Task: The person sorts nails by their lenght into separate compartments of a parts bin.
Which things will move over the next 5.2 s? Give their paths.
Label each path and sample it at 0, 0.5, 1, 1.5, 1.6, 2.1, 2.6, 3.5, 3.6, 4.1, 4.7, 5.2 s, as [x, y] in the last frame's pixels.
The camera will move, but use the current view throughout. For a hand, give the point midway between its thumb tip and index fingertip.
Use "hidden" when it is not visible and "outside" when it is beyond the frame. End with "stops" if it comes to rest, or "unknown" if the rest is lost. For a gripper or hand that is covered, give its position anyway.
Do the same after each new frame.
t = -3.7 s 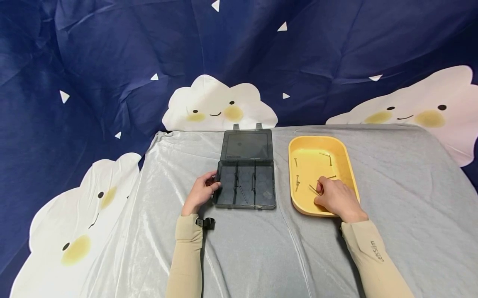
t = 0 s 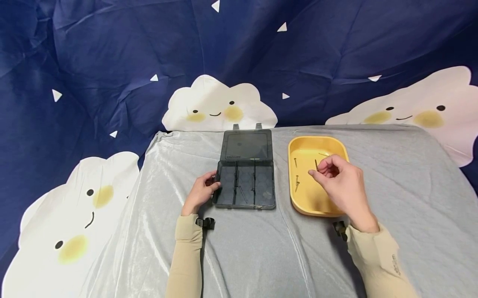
long dark nail: [316, 165] [309, 158] [294, 157] [277, 160] [274, 162] [262, 169] [252, 179] [249, 181] [249, 181] [251, 190] stops
right hand: [320, 171] [310, 165] [296, 164] [280, 166] [277, 167] [264, 174] [257, 182] [254, 185] [254, 184] [261, 176] [272, 172] [281, 175]

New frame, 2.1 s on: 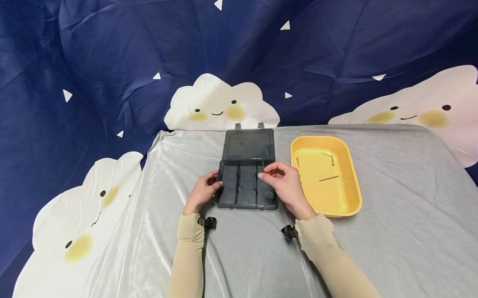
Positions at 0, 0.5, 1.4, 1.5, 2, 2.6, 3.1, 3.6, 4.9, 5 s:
long dark nail: [264, 168] [254, 178] [251, 181] [251, 181] [253, 189] stops
right hand: [267, 174] [259, 182] [256, 185] [256, 184] [264, 176] [275, 171] [283, 175] [306, 176] [332, 182] [333, 182]

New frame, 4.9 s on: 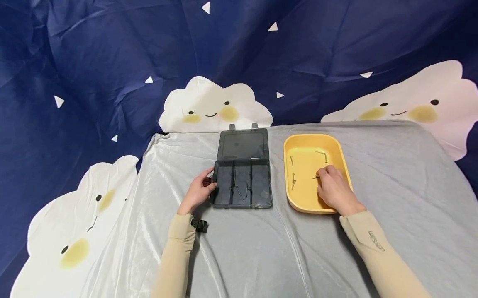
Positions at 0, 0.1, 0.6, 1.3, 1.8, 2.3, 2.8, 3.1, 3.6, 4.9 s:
long dark nail: [316, 177] [316, 177] [316, 180] [315, 189] [314, 195] [313, 194] [312, 193] [312, 189] [311, 181] [268, 159]
right hand: [325, 179] [325, 179] [325, 182] [325, 191] [325, 197] [324, 198] [324, 196] [323, 193] [320, 184] [275, 163]

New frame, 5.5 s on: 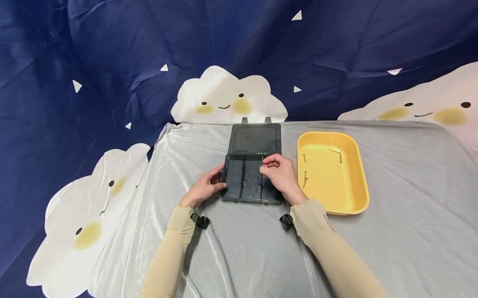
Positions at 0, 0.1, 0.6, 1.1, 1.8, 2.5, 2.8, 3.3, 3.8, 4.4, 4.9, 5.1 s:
long dark nail: [262, 161] [260, 162] [257, 164] [256, 175] stops
right hand: [267, 166] [265, 168] [262, 168] [266, 165] [284, 158] [321, 162] [317, 172] [310, 180] [313, 182] [324, 188] [326, 195] [328, 196]

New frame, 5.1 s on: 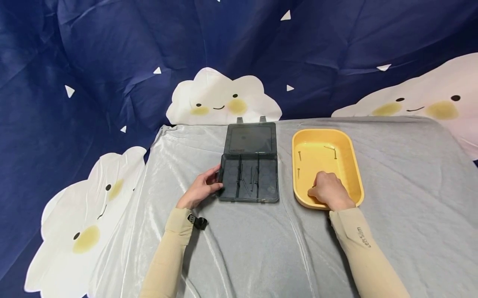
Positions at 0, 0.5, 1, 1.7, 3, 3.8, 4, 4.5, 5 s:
short metal nail: hidden hidden [315, 182] [317, 176] [311, 154] [278, 154] [273, 155] [269, 157] [269, 157]
right hand: [323, 193] [321, 189] [323, 183] [323, 178] [315, 157] [284, 155] [279, 156] [275, 158] [275, 158]

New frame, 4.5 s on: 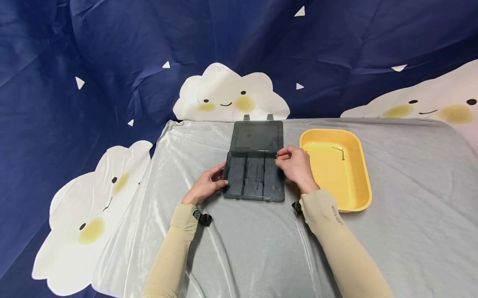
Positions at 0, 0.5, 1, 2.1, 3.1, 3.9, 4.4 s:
short metal nail: [276, 156] [276, 156] [266, 156] stops
right hand: [283, 157] [282, 158] [286, 155] [319, 154] [314, 167] [315, 172] [317, 175]

